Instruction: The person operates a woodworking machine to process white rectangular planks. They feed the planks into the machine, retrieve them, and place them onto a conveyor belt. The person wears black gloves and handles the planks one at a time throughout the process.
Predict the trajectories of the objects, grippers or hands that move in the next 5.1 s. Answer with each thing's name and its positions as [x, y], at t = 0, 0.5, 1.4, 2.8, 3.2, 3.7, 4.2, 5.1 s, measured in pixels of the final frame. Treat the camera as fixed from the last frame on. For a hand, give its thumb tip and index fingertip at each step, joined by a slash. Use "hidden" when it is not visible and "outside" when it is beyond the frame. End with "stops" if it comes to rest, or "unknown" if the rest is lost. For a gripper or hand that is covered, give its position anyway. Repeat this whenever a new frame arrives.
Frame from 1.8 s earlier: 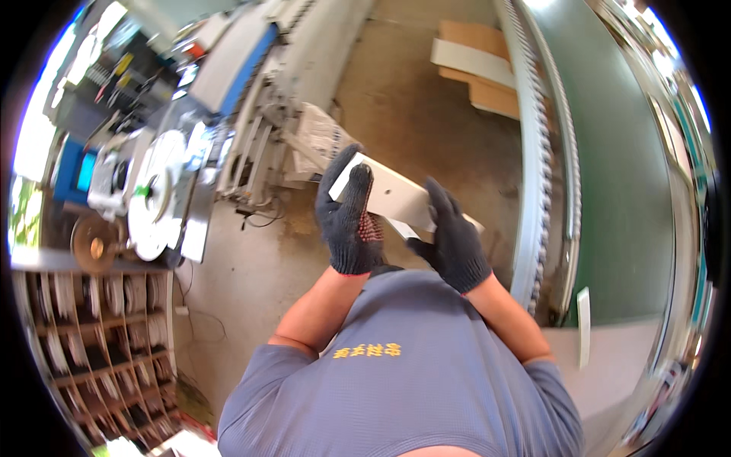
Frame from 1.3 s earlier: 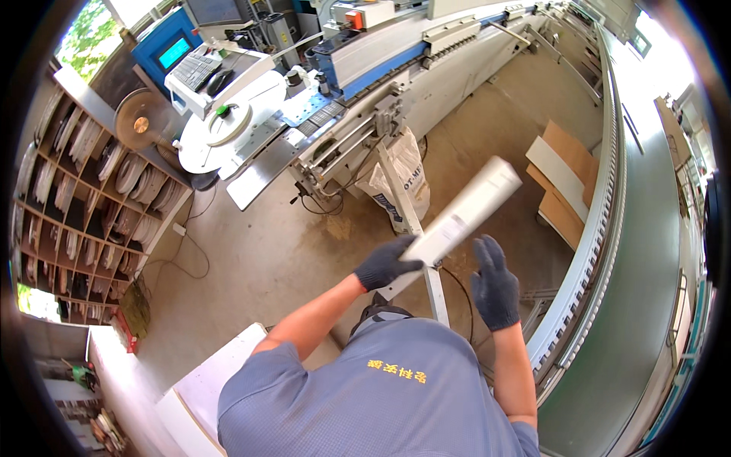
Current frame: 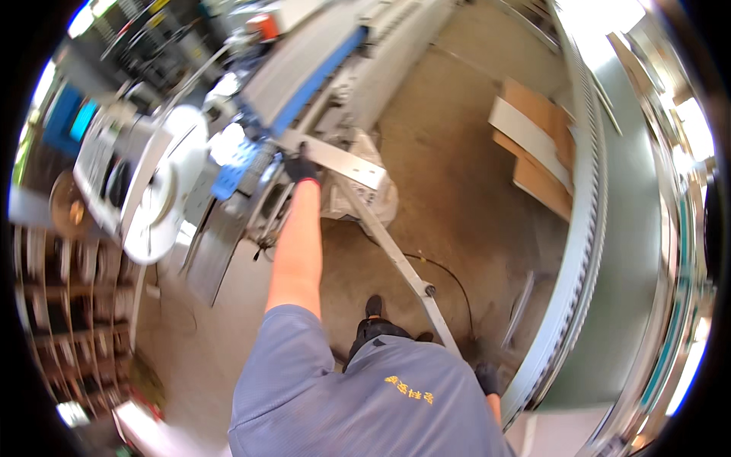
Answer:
white rectangular plank: [331, 158] [627, 243] [627, 243] [627, 243] [627, 243] [627, 243] [627, 243] hidden
white rectangular plank: [528, 436] [555, 437] [595, 441] [552, 426] [531, 399] outside [266, 301] [331, 161]
left hand: [306, 137]/[282, 137] [313, 204]/[314, 197] [466, 330]/[467, 317] [517, 394]/[532, 386] [471, 316]/[472, 301] [286, 332]/[279, 325] [276, 230]/[250, 224] [292, 144]/[274, 139]
right hand: [476, 365]/[476, 368] [526, 412]/[530, 410] [570, 431]/[583, 434] [510, 395]/[524, 378] [522, 374]/[527, 350] [499, 351]/[498, 336] [490, 342]/[494, 330] [482, 355]/[486, 343]

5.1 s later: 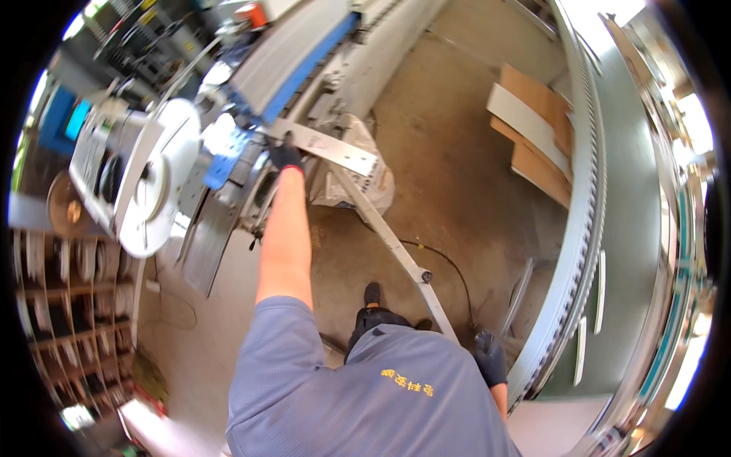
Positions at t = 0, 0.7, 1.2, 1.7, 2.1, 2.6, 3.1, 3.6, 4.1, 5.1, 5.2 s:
white rectangular plank: [323, 146] [585, 234] [585, 234] [585, 234] [585, 234] [585, 234] [585, 234] [585, 234] [585, 234] hidden hidden
white rectangular plank: [580, 350] [570, 394] [582, 425] [575, 385] [535, 387] [525, 390] [466, 346] [265, 362] [258, 247] [323, 150] [330, 146]
left hand: [286, 130]/[267, 126] [339, 271]/[335, 272] [429, 306]/[428, 299] [557, 378]/[577, 374] [519, 374]/[535, 365] [515, 383]/[533, 375] [392, 301]/[381, 288] [284, 310]/[277, 303] [246, 212]/[222, 210] [291, 131]/[264, 129] [298, 127]/[276, 125]
right hand: [479, 344]/[483, 332] [546, 374]/[554, 367] [570, 419]/[579, 422] [559, 393]/[579, 384] [517, 377]/[535, 360] [511, 383]/[520, 367] [524, 356]/[520, 338] [496, 339]/[491, 324] [496, 332]/[495, 317] [486, 335]/[487, 323] [487, 340]/[487, 330]

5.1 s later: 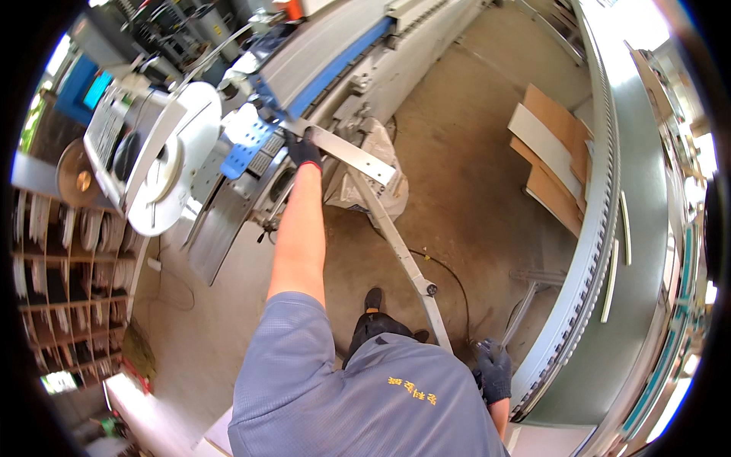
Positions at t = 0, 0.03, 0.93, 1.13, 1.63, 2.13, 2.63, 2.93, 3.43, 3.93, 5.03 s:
white rectangular plank: [343, 151] [349, 148] [485, 21] [485, 21] [485, 21] [485, 21] [485, 21] [485, 21] [485, 21] [485, 21] hidden
white rectangular plank: hidden hidden [509, 441] [527, 445] [562, 424] [526, 411] [512, 414] [528, 399] [365, 367] [262, 315] [333, 152]
left hand: [311, 127]/[283, 122] [318, 124]/[296, 119] [361, 310]/[358, 304] [392, 315]/[388, 309] [547, 411]/[571, 404] [511, 397]/[528, 387] [509, 410]/[529, 406] [528, 395]/[545, 386] [273, 296]/[267, 282] [298, 266]/[273, 255] [317, 131]/[289, 126]
right hand: [484, 354]/[486, 342] [484, 359]/[485, 349] [504, 423]/[512, 420] [530, 435]/[540, 435] [544, 422]/[571, 414] [506, 402]/[525, 384] [502, 409]/[513, 394] [509, 396]/[541, 375] [508, 368]/[528, 351] [497, 357]/[514, 335] [470, 377]/[473, 369]

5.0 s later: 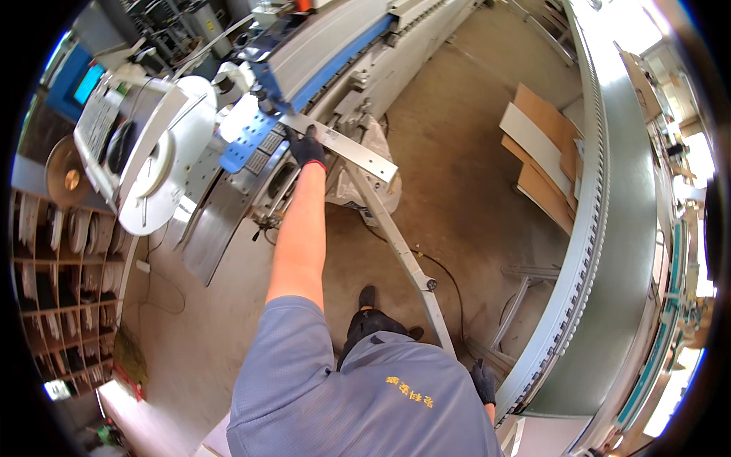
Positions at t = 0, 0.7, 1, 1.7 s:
white rectangular plank: [340, 145] [461, 135] stops
white rectangular plank: [517, 436] [517, 436] [530, 433] [599, 431]
left hand: [312, 126]/[283, 122] [344, 265]/[344, 263] [342, 320]/[341, 309] [549, 394]/[573, 390]
right hand: [473, 369]/[475, 362] [508, 420]/[513, 418] [510, 413]/[517, 408] [557, 403]/[576, 401]

